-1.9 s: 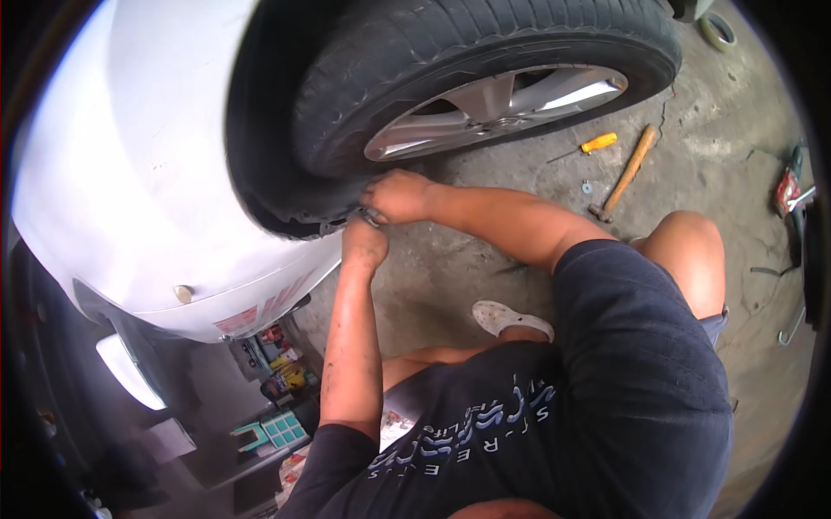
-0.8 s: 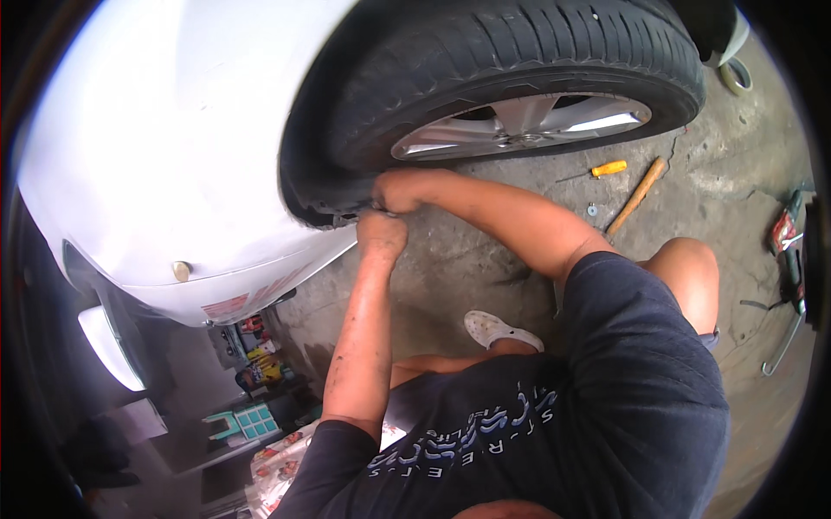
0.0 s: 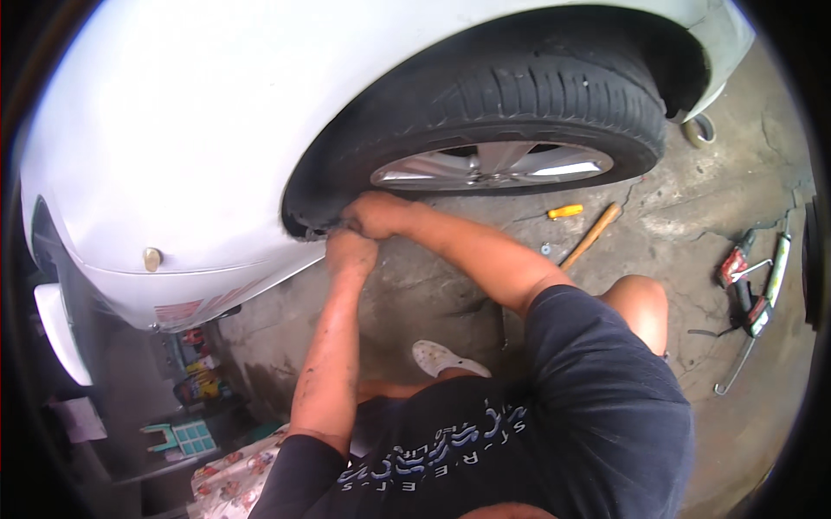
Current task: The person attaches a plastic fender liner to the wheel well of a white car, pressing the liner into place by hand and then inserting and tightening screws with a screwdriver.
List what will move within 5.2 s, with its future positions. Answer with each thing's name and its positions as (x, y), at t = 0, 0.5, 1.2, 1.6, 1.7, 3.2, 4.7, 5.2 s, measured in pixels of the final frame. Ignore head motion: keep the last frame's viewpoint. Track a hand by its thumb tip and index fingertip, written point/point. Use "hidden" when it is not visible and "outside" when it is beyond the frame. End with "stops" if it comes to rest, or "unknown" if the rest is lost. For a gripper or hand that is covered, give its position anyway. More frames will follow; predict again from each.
right hand: (351, 222)/(351, 218) (350, 223)/(347, 222) (352, 218)/(349, 219) (353, 214)/(355, 210) (353, 214)/(353, 213) (363, 217)/(360, 208) (540, 207)/(539, 198) (531, 288)/(529, 277)

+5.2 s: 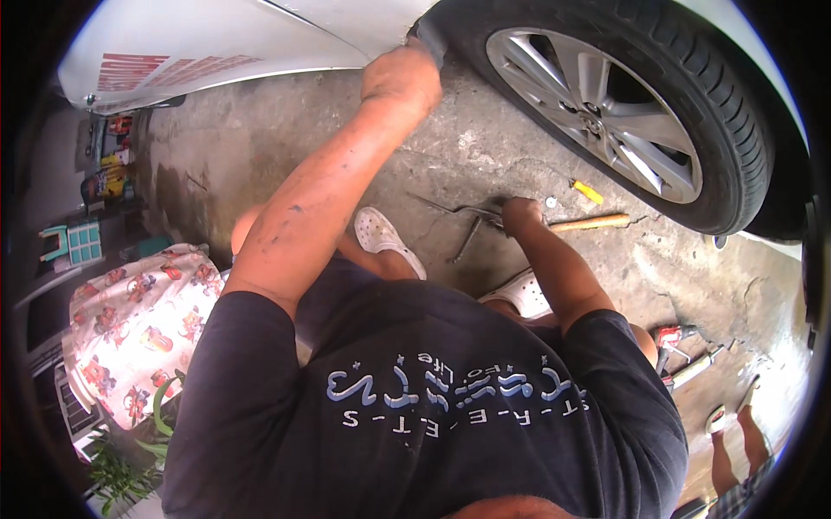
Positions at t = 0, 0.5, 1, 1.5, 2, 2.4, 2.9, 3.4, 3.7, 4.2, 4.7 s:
small metal ratchet wrench: (499, 223) (503, 220) (427, 59) (410, 46) (408, 73) (414, 51) (410, 53) (424, 49) hidden hidden hidden
left hand: (419, 72)/(406, 51) (419, 68)/(409, 53) (414, 70)/(397, 50) (422, 69)/(393, 49) (429, 59)/(396, 55) (424, 62)/(392, 55) (420, 63)/(388, 54) (432, 43)/(398, 55) (410, 69)/(398, 73) (425, 53)/(415, 59) (422, 58)/(417, 64)
right hand: (511, 226)/(514, 215) (513, 216)/(516, 216) (443, 61)/(437, 66) (420, 44)/(415, 47) (414, 53)/(393, 74) (422, 45)/(418, 44) (419, 50)/(420, 53) (426, 40)/(426, 44) (416, 53)/(406, 66) (438, 40)/(437, 45) (432, 47)/(421, 47)

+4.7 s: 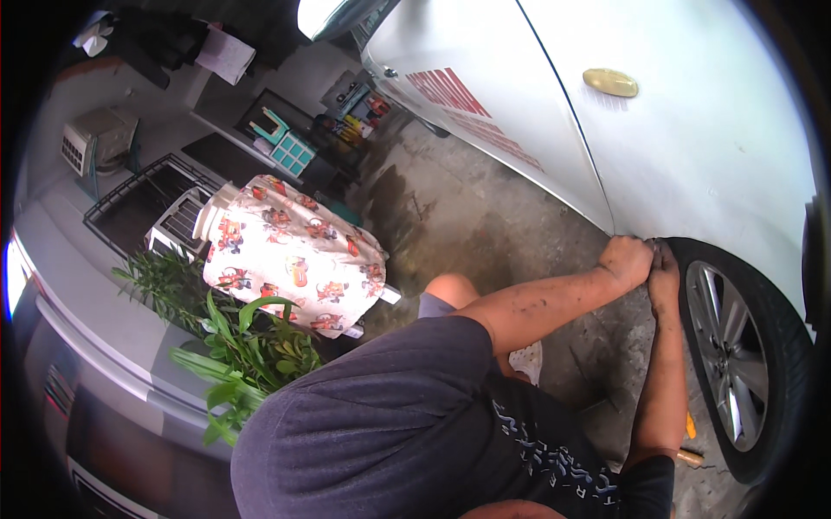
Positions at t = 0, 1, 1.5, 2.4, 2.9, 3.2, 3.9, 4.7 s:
small metal ratchet wrench: hidden hidden (636, 290) (642, 242) (648, 258) (652, 267) (647, 292) (638, 245)
left hand: (646, 251)/(640, 252) (651, 251)/(642, 249) (649, 258)/(639, 255) (629, 252)/(630, 231) (641, 257)/(631, 247) (648, 267)/(641, 254) (659, 282)/(649, 259) (636, 263)/(628, 231)

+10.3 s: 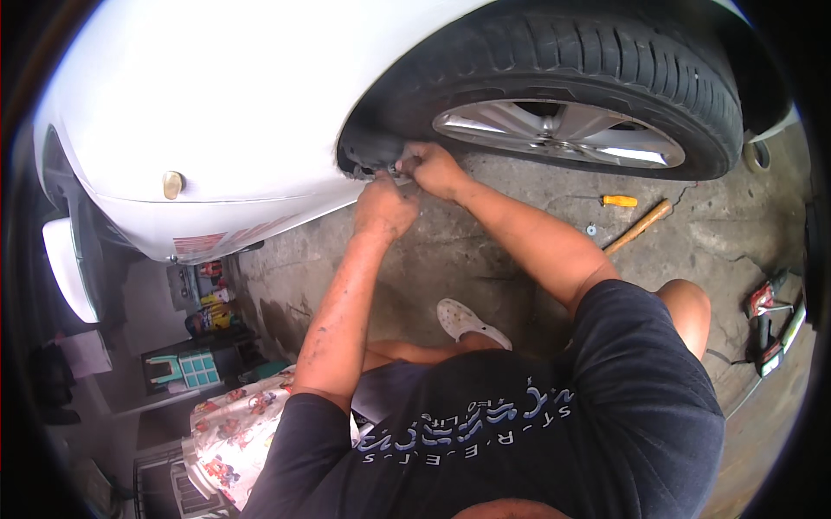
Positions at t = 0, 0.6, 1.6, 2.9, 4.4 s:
small metal ratchet wrench: (397, 170) (400, 171) (402, 192) (396, 172) (392, 172)
right hand: (398, 159)/(403, 164) (398, 162)/(401, 160) (404, 183)/(402, 188) (411, 169)/(406, 164) (418, 167)/(402, 157)

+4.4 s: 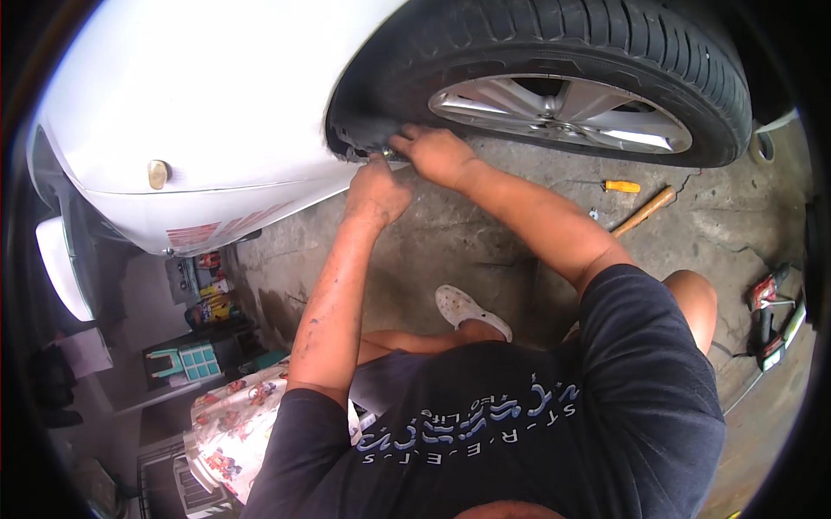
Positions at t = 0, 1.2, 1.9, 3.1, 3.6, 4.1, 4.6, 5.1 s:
small metal ratchet wrench: (388, 154) (394, 153) (407, 175) (393, 154) (393, 154) (405, 171) (391, 154) (406, 173)
right hand: (415, 149)/(399, 139) (400, 148)/(399, 149) (403, 158)/(400, 173) (393, 143)/(400, 151) (390, 145)/(397, 134) (395, 143)/(402, 154) (392, 146)/(400, 142) (394, 147)/(397, 161)

